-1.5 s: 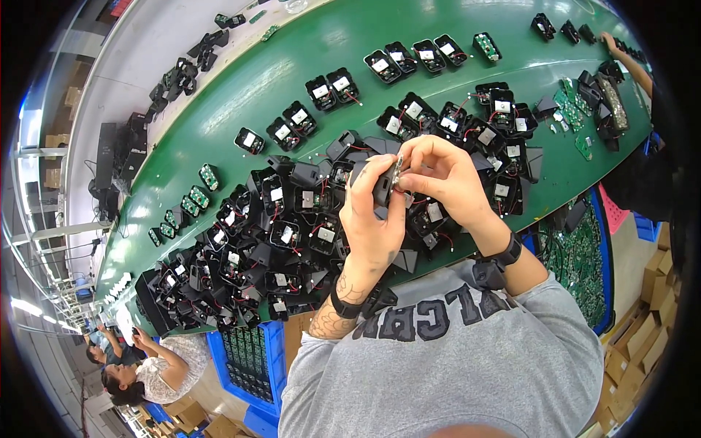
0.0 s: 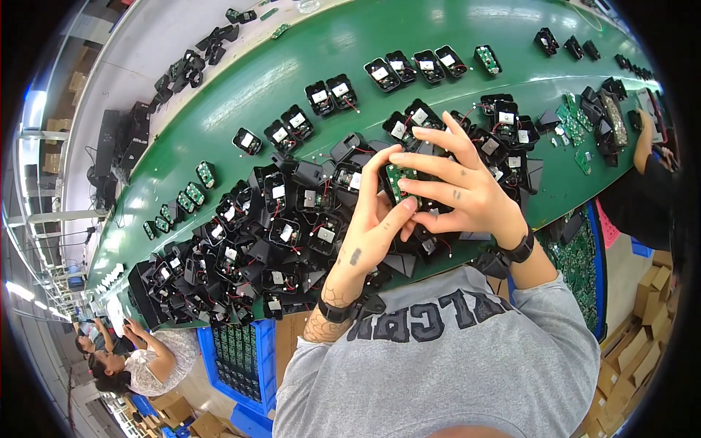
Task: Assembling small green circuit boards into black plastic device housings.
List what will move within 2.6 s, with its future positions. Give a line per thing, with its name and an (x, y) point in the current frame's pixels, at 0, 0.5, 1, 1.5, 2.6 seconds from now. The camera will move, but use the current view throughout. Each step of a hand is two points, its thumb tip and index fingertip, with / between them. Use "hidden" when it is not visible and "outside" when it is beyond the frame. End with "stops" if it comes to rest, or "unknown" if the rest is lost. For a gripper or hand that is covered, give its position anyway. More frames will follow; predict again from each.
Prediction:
black plastic housing: (401, 186) (412, 186) (420, 187) (446, 186) (204, 127)
small green circuit board: (402, 185) (413, 188) (420, 189) (446, 186) (203, 126)
left hand: (413, 201)/(392, 150) (417, 208)/(386, 144) (420, 202)/(393, 143) (442, 205)/(423, 140) (218, 142)/(193, 113)
right hand: (421, 208)/(407, 188) (417, 183)/(407, 146) (427, 185)/(414, 161) (451, 188)/(437, 152) unknown

